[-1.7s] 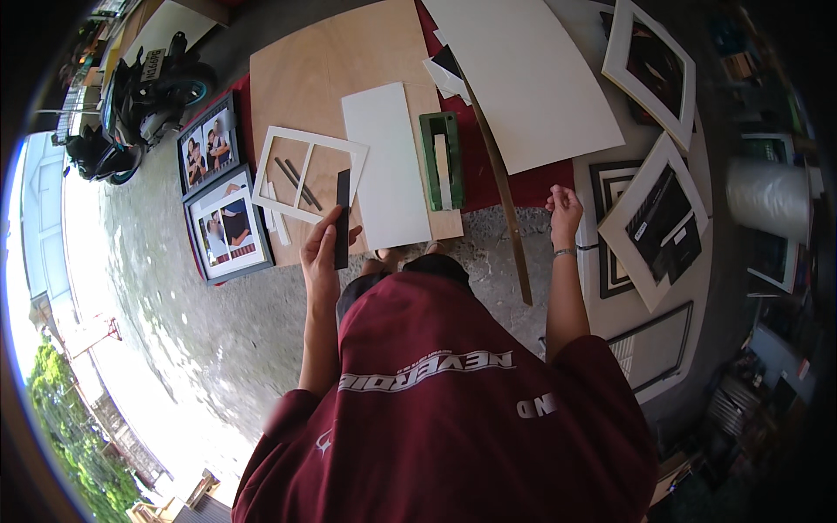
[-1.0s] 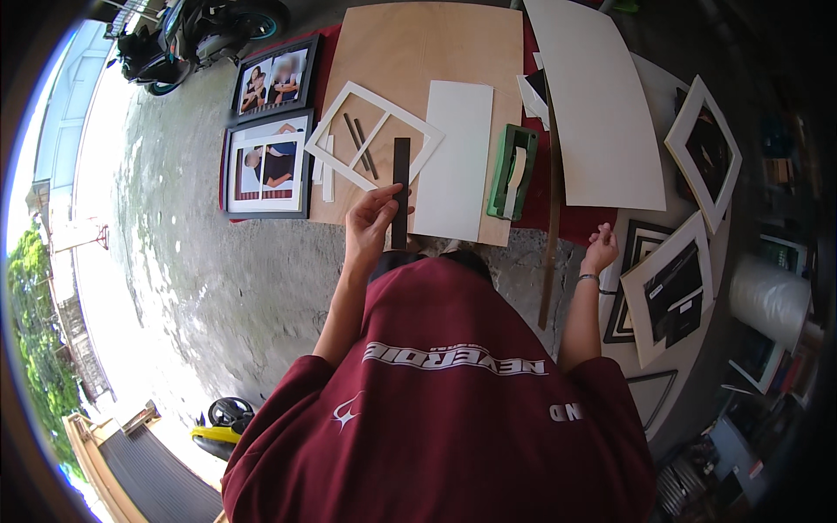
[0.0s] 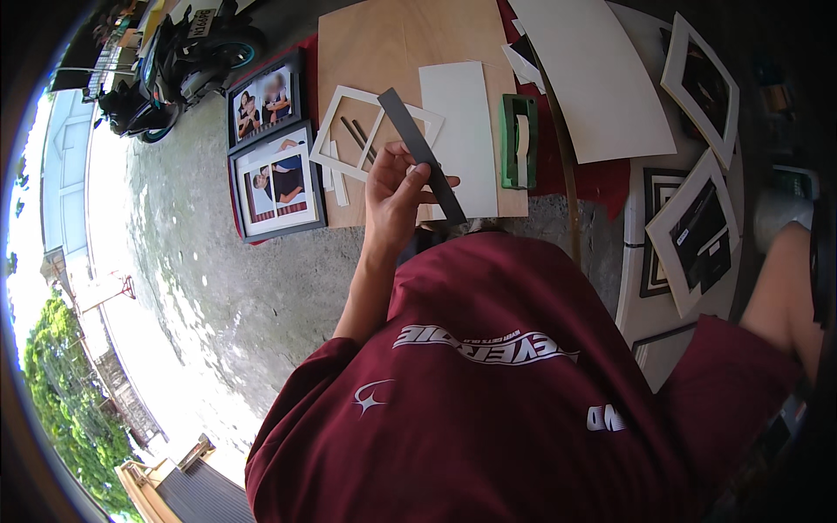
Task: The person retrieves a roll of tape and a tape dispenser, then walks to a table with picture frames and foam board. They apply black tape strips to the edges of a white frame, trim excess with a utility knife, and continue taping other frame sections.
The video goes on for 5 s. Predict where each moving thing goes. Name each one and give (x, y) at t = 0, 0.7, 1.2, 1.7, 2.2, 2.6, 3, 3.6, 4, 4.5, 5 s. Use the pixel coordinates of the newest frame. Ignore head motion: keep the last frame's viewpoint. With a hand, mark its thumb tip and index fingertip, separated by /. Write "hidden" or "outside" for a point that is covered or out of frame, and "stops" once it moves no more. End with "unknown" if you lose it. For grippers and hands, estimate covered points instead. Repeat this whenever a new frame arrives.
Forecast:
wide black mat strip with white back: (421, 152) (432, 175) (407, 215) (404, 203) (372, 188) (363, 178) (370, 183) (423, 162) (435, 163) (433, 160) (429, 156)
white two-window mat frame: (371, 137) (371, 137) (371, 137) (371, 137) (356, 145) stops
small piece of masking tape: hidden hidden hidden hidden hidden hidden hidden (523, 203) (466, 207) (442, 184) (440, 181)
left hand: (413, 171)/(406, 154) (417, 179)/(421, 156) (400, 218)/(394, 218) (382, 208)/(383, 192) (368, 187)/(368, 188) (356, 179)/(356, 176) (362, 183)/(364, 174) (423, 175)/(418, 165) (432, 177)/(431, 173) (428, 178)/(425, 172) (426, 175)/(423, 169)

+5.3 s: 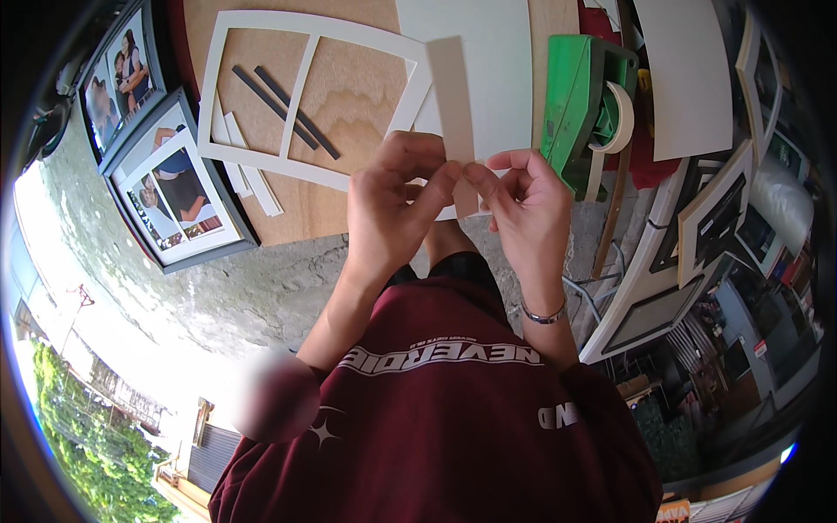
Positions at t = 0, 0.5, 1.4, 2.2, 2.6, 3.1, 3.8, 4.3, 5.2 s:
wide black mat strip with white back: (456, 128) (442, 140) (462, 173) (492, 193) (485, 193) (483, 191) (439, 215) (334, 130) (317, 119)
white two-window mat frame: (296, 95) (296, 95) (296, 95) (296, 95) (296, 95) (296, 95) (296, 95) (302, 90) (321, 100)
small piece of masking tape: (472, 177) (476, 188) (486, 214) (502, 236) (494, 234) (495, 233) (408, 149) (343, 95) (321, 91)
small piece of masking tape: hidden hidden (599, 198) (532, 183) (503, 174) (498, 167) (414, 164) (356, 166) (346, 148)
left hand: (454, 169)/(445, 151) (448, 173)/(438, 159) (465, 167)/(448, 138) (490, 184)/(484, 161) (480, 188)/(473, 164) (479, 185)/(469, 163) (417, 211)/(422, 181) (331, 132)/(333, 132) (311, 119)/(313, 120)
right hand: (469, 171)/(489, 176) (463, 216)/(470, 211) (598, 204)/(596, 202) (530, 189)/(531, 182) (510, 169)/(509, 169) (496, 160)/(504, 163) (457, 209)/(453, 194) (424, 89)/(430, 55) (430, 67)/(440, 44)

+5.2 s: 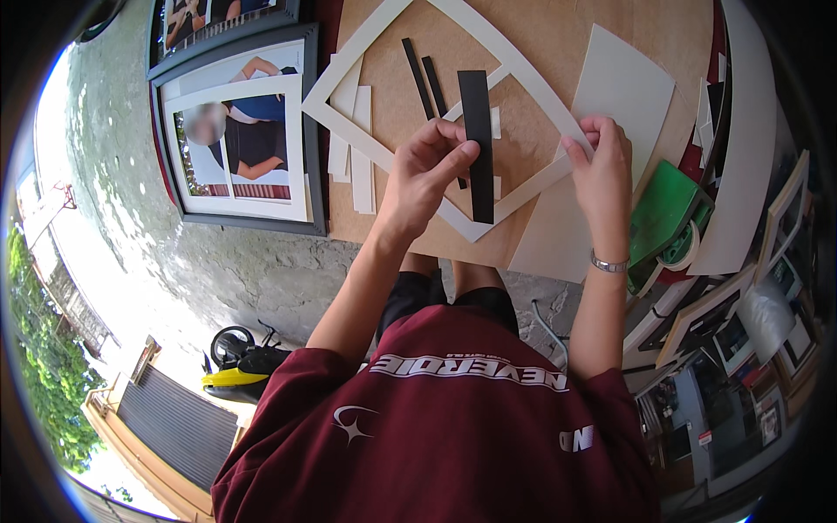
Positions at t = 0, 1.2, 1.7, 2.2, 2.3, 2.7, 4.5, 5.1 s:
wide black mat strip with white back: (480, 146) (534, 231) (530, 236) stops
white two-window mat frame: (451, 114) (455, 136) (454, 138) (452, 139) stops
left hand: (476, 144)/(472, 145) (520, 237)/(519, 229) (524, 237)/(527, 231) stops
right hand: (568, 139)/(585, 125) (595, 211)/(588, 205) (597, 207)/(587, 201) stops

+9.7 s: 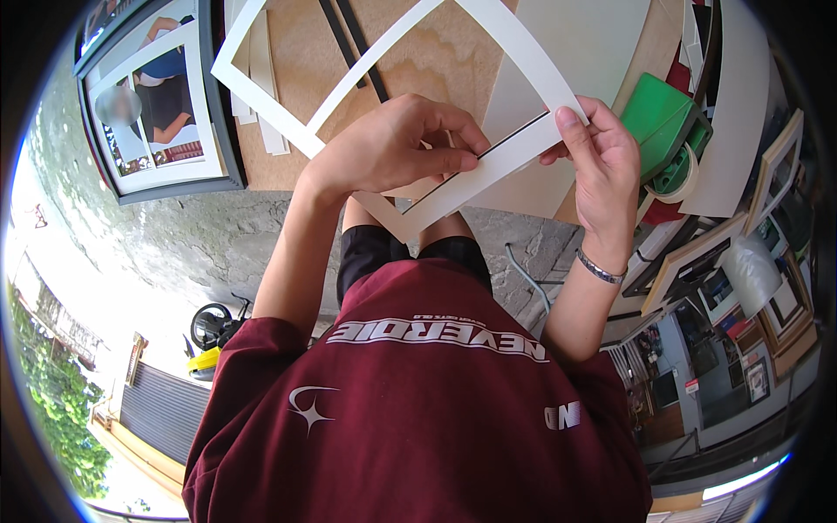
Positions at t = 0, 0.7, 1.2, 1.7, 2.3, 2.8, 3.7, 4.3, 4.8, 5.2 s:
wide black mat strip with white back: (480, 157) (482, 156) (482, 156) (483, 156) (474, 171) (502, 172) (305, 251) (283, 266) (304, 241) (392, 194)
white two-window mat frame: (369, 59) (370, 58) (370, 59) (370, 59) (371, 57) (340, 77) (171, 234) (170, 257) (180, 200) (256, 101)
black mat strip with white back: hidden hidden hidden hidden hidden (221, 58) (221, 58) (233, 55) outside (634, 143)
thin black strip: (361, 42) (361, 42) (361, 42) (361, 42) (361, 42) (361, 42) (374, 16) stops
left hand: (469, 163)/(480, 155) (473, 163)/(483, 154) (473, 163)/(483, 153) (472, 161)/(483, 153) (512, 147)/(503, 140) (503, 186)/(498, 172) (311, 253)/(308, 243) (290, 269)/(285, 261) (314, 241)/(308, 232) (401, 199)/(394, 189)

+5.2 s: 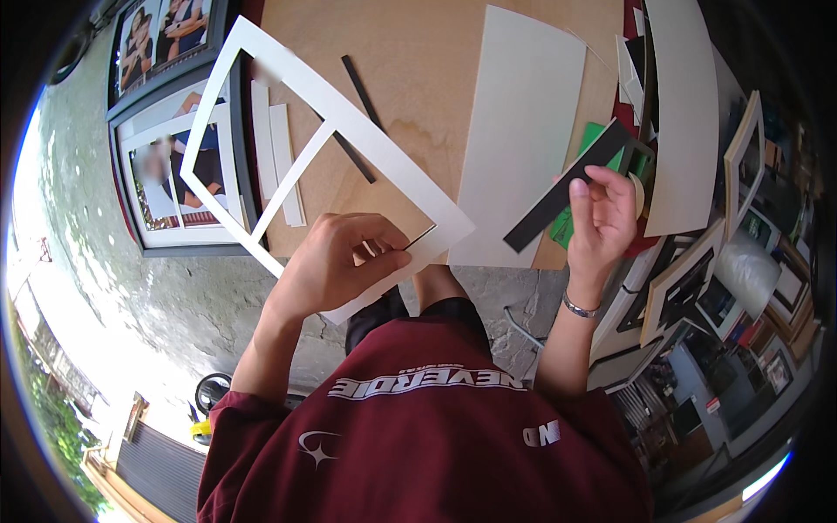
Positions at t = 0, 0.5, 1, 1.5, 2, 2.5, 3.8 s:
wide black mat strip with white back: (395, 254) (445, 242) (446, 239) stops
white two-window mat frame: (290, 180) (382, 148) (387, 149) stops
black mat strip with white back: (568, 186) (526, 242) (522, 227) (523, 226) (522, 225) hidden (525, 222)
left hand: (403, 257)/(397, 250) (469, 234)/(465, 226) (475, 231)/(471, 223) stops
right hand: (572, 186)/(586, 167) (528, 239)/(528, 214) (530, 223)/(525, 210) stops

